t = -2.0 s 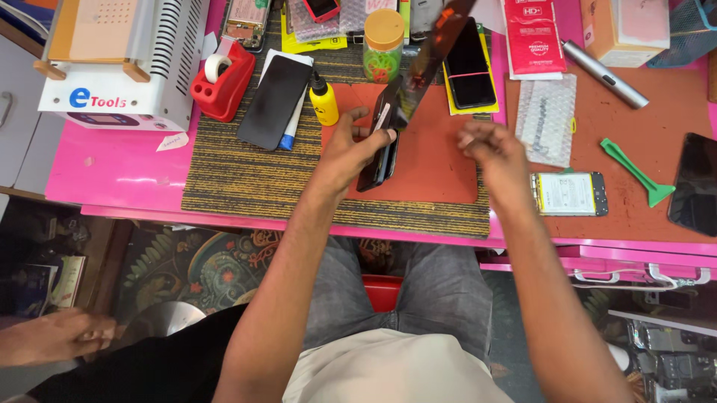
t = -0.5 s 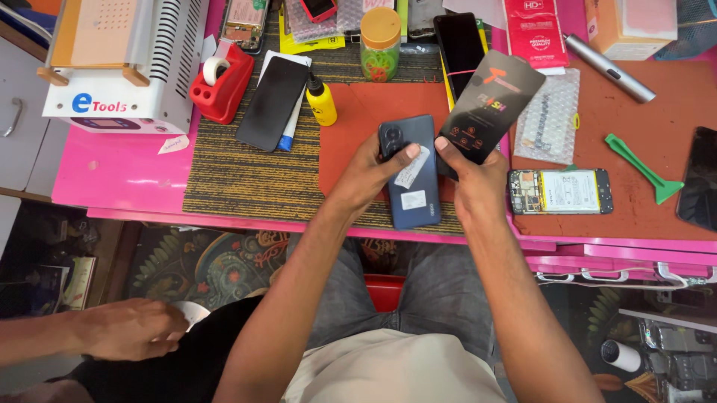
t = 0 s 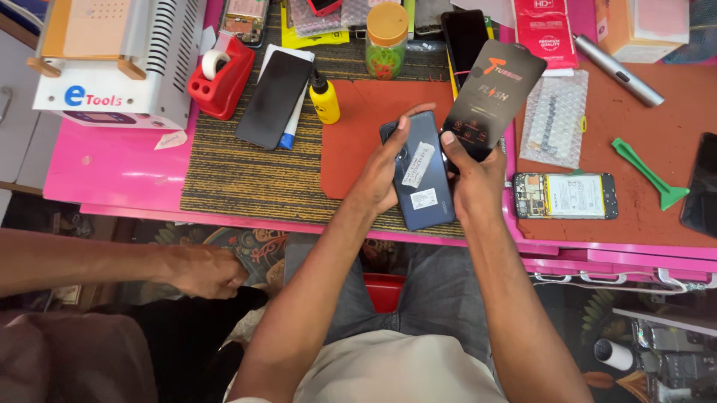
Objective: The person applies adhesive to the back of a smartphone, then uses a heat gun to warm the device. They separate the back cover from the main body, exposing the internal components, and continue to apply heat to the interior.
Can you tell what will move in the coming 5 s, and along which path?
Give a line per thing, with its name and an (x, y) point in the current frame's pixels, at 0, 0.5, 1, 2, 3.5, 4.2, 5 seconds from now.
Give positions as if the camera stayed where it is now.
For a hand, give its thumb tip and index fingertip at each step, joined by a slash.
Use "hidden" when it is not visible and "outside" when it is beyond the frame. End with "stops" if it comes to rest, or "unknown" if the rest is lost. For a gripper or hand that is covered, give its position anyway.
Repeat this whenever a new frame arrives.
blue smartphone: (418, 171) (417, 169) (417, 163) (417, 157) (382, 154) (393, 162) (375, 155)
phone back cover: (418, 171) (417, 169) (417, 163) (417, 157) (380, 154) (389, 162) (375, 155)
black printed plastic sheet: (493, 98) (493, 88) (483, 85) (461, 80) hidden (449, 69) (438, 67)
yellow squeeze bottle: (324, 100) (324, 100) (324, 100) (507, 92) (448, 92) (408, 66) (330, 37)
left hand: (405, 120)/(430, 104) (414, 122)/(432, 107) (377, 107)/(417, 95) (358, 100)/(419, 86) (377, 106)/(406, 114) (369, 105)/(401, 118) (349, 100)/(362, 94)
right hand: (445, 136)/(453, 133) (444, 129)/(456, 122) (424, 71)/(446, 41) (510, 99)/(498, 79) (449, 102)/(439, 76) (412, 77)/(421, 44) (321, 54)/(331, 6)

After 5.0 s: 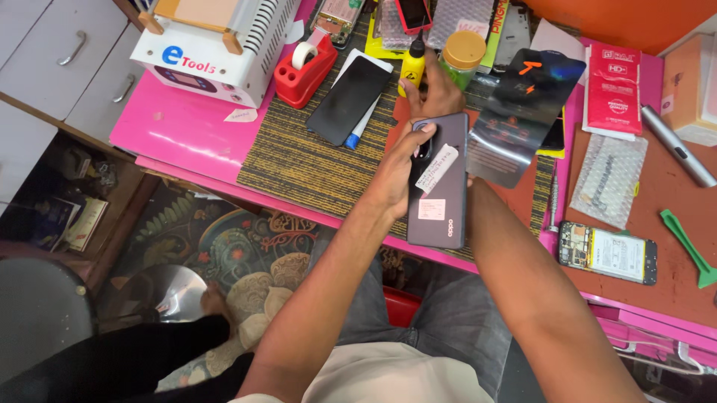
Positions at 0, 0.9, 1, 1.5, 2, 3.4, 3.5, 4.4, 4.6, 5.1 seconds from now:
blue smartphone: (438, 181) (463, 190) (466, 188) (466, 182) (464, 187) (465, 182) (463, 185) stops
phone back cover: (438, 181) (463, 190) (466, 188) (466, 182) (464, 187) (465, 182) (463, 185) stops
black printed plastic sheet: (521, 116) (550, 150) (550, 148) (554, 136) (544, 146) (553, 127) (555, 133) (559, 133) (559, 130) (566, 123)
left hand: (429, 126)/(439, 123) (478, 154)/(488, 140) (480, 151)/(494, 135) (479, 146)/(494, 132) (474, 143)/(492, 134) (476, 145)/(489, 129) (477, 145)/(489, 130) (479, 150)/(494, 134) (481, 148)/(494, 138) (480, 149)/(490, 141)
right hand: (401, 80)/(425, 42) (510, 172)/(519, 155) (501, 175)/(512, 161) (500, 161)/(508, 160) (498, 173)/(505, 159) (498, 146)/(513, 148) (499, 148)/(511, 150) (505, 151)/(514, 150) (503, 148)/(512, 148) (504, 142)/(512, 151)

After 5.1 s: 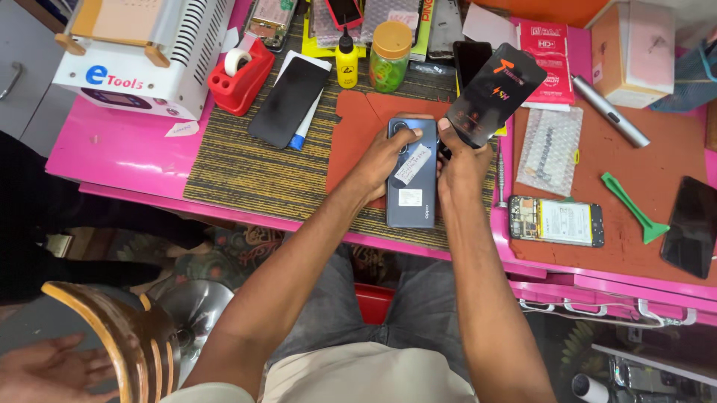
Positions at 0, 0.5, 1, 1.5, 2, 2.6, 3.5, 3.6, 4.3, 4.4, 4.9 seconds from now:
blue smartphone: (411, 172) (407, 176) (401, 178) (396, 178) (396, 177) (406, 174) stops
phone back cover: (411, 172) (407, 176) (401, 178) (396, 178) (396, 177) (406, 174) stops
black printed plastic sheet: (494, 96) (492, 105) (486, 102) (479, 101) (476, 95) (498, 114) (490, 97) (488, 94) (488, 95) (497, 92) (562, 115)
left hand: (418, 131)/(429, 123) (420, 135)/(431, 128) (418, 137)/(431, 133) (415, 139)/(427, 139) (415, 139)/(425, 144) (421, 131)/(436, 140) (426, 146)/(437, 144) (425, 146)/(436, 142) (430, 148)/(439, 146) (434, 144)/(440, 141) (418, 131)/(418, 120)
right hand: (440, 122)/(450, 130) (443, 132)/(452, 134) (441, 134)/(450, 132) (437, 134)/(448, 131) (437, 132)/(449, 128) (441, 140)/(447, 139) (443, 135)/(450, 129) (443, 133)/(450, 127) (451, 135)/(455, 129) (456, 135)/(461, 130) (507, 149)/(512, 136)

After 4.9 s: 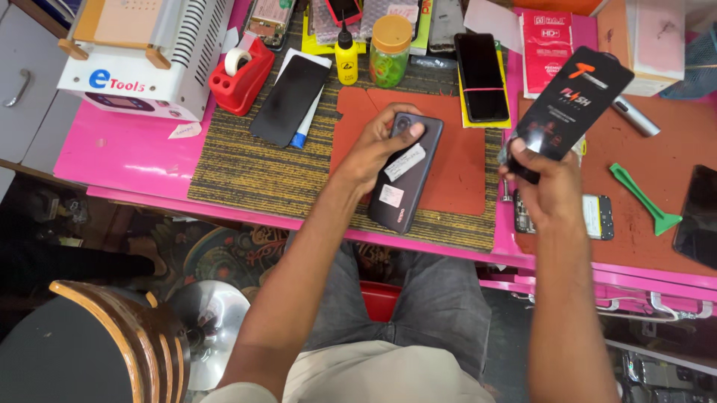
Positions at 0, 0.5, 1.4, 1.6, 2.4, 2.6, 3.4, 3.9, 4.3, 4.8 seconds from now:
blue smartphone: (406, 172) (426, 169) (439, 166) (439, 165) (439, 163) (438, 163) (446, 157) (451, 165) (451, 170) (453, 158)
phone back cover: (406, 172) (423, 169) (435, 166) (435, 165) (435, 163) (435, 163) (442, 152) (446, 163) (440, 170) (442, 158)
black printed plastic sheet: (568, 110) (502, 117) stops
left hand: (419, 129)/(420, 117) (425, 118)/(427, 110) (438, 131)/(439, 92) (442, 129)/(436, 94) (438, 128)/(436, 96) (437, 126)/(433, 96) (432, 116)/(431, 99) (450, 109)/(445, 92) (438, 144)/(454, 109) (441, 130)/(454, 110)
right hand: (511, 145)/(517, 132) (456, 171)/(462, 136) (444, 171)/(442, 137) (444, 173)/(445, 141) (438, 175)/(448, 142) (438, 174)/(446, 141) (444, 176)/(452, 142) (449, 182)/(456, 140) (442, 208)/(453, 163) (432, 193)/(452, 156)

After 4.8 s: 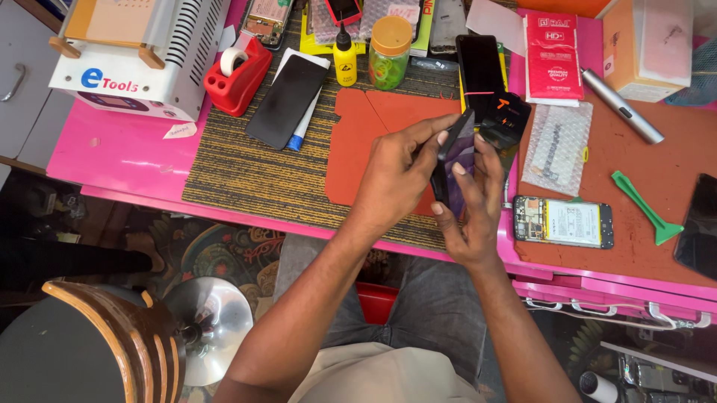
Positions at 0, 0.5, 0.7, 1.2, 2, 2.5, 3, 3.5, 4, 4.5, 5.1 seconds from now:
blue smartphone: (455, 166) (456, 162) (455, 160) (453, 158) (486, 153) (450, 158) (421, 170) (418, 171) (414, 172) stops
phone back cover: (443, 166) (448, 162) (447, 160) (445, 159) (481, 151) (451, 155) (421, 167) (417, 167) (414, 164) (413, 162) (420, 154)
left hand: (442, 137)/(456, 116) (441, 132)/(453, 114) (440, 130)/(451, 114) (434, 127)/(445, 113) (485, 157)/(479, 131) (443, 181)/(453, 138) (420, 185)/(432, 155) (419, 183)/(426, 159) (419, 179)/(423, 159) (417, 173)/(421, 156) (419, 160)/(424, 145)
right hand: (432, 201)/(454, 164) (435, 194)/(458, 159) (434, 194)/(458, 157) (433, 190)/(453, 156) (448, 202)/(522, 123) (434, 186)/(472, 121) (449, 178)/(468, 139) (451, 166)/(462, 142) (450, 162)/(457, 142) (445, 164)/(453, 143) (443, 154)/(445, 145)

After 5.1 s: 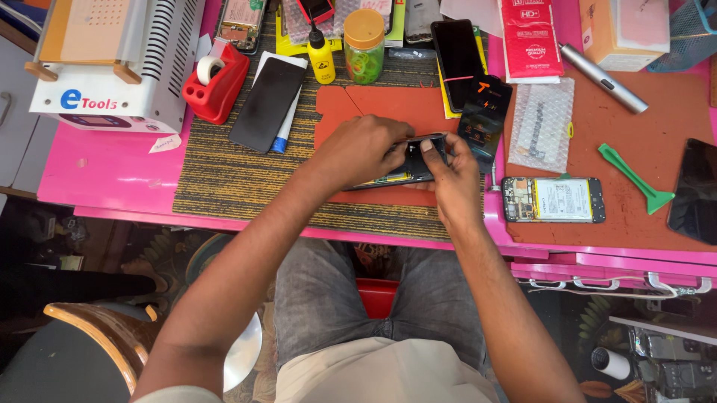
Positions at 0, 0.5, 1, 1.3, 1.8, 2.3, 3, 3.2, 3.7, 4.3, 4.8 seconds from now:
blue smartphone: (397, 168) (391, 168) (390, 167) (390, 168) (392, 171) (430, 167) (430, 173) (431, 172) (457, 160) (403, 180) (391, 165)
phone back cover: (403, 146) (400, 132) (386, 125) (383, 123) (370, 124) (385, 141) (385, 167) (386, 166) (306, 152) (383, 128) (405, 124)
left hand: (402, 151)/(406, 137) (396, 142)/(394, 137) (399, 132)/(393, 123) (396, 129)/(383, 126) (387, 125)/(383, 128) (396, 134)/(399, 137) (388, 152)/(397, 155) (387, 150)/(396, 155) (310, 136)/(322, 129) (397, 127)/(410, 96) (404, 131)/(412, 92)
right hand: (427, 144)/(429, 134) (420, 156)/(430, 134) (420, 157)/(430, 133) (419, 157)/(431, 133) (422, 156)/(428, 124) (455, 130)/(459, 112) (449, 127)/(448, 115) (450, 127)/(448, 116) (481, 114)/(481, 104) (455, 171)/(464, 144) (409, 194)/(445, 143)

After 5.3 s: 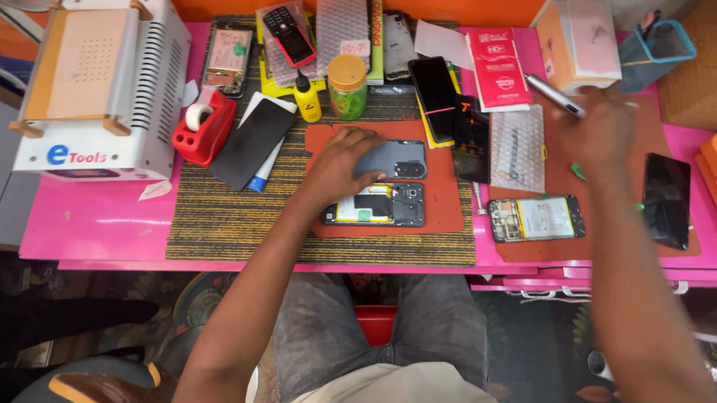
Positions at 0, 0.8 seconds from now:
silver electric screwdriver: (556, 96) (551, 119)
left hand: (383, 178)/(383, 142) (396, 227)/(387, 178)

